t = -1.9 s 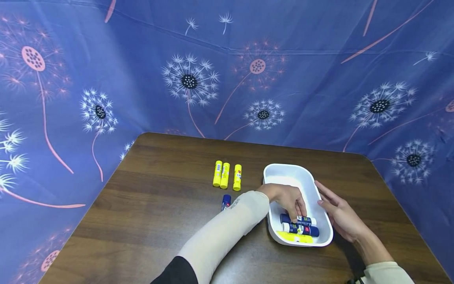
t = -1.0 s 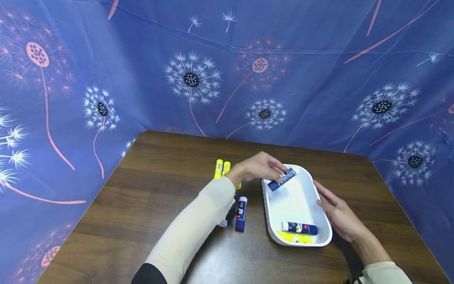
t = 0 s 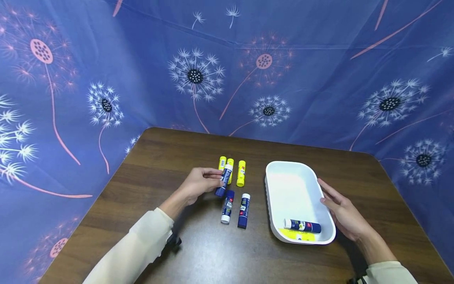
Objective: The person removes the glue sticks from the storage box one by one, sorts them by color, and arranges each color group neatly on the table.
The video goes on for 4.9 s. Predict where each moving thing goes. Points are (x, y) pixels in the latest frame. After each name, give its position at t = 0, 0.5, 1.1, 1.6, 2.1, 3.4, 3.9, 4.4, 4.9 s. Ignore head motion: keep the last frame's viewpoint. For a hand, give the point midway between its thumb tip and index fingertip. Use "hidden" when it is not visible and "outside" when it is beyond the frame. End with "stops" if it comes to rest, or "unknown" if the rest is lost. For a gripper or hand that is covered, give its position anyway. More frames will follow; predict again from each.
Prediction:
blue glue stick: (224, 181) (208, 199) (210, 203) stops
blue glue stick: (303, 226) (303, 226) (303, 226) (303, 226) (303, 226) (303, 226) (303, 227) (300, 223) (300, 203)
left hand: (228, 180) (212, 197) (214, 202) (212, 194) (274, 192) (306, 223) (310, 231) (308, 226) (307, 204)

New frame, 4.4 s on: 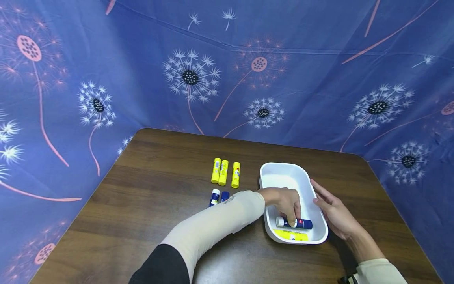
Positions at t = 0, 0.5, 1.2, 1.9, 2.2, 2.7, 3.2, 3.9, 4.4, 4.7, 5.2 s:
blue glue stick: (294, 223) (294, 203) (252, 173) (204, 184) (191, 195) (190, 202) (193, 203) (201, 204) stops
left hand: (302, 226) (300, 204) (258, 172) (208, 183) (195, 194) (194, 201) (196, 201) (205, 172) (289, 194) (300, 211) (303, 225)

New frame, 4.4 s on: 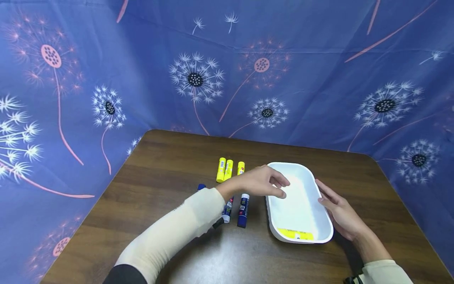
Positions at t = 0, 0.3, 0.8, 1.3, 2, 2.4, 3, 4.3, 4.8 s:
yellow glue stick: (296, 234) (296, 234) (296, 234) (296, 234) (296, 236) (297, 236) (297, 236) (288, 188) (248, 165)
left hand: (292, 192) (302, 209) (306, 223) (302, 229) (302, 236) (302, 238) (303, 239) (293, 185) (252, 163)

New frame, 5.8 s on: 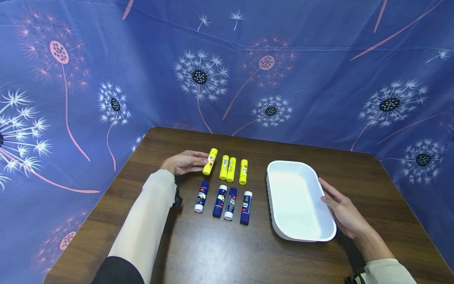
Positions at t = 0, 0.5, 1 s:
left hand: (211, 158) (215, 164) (219, 166)

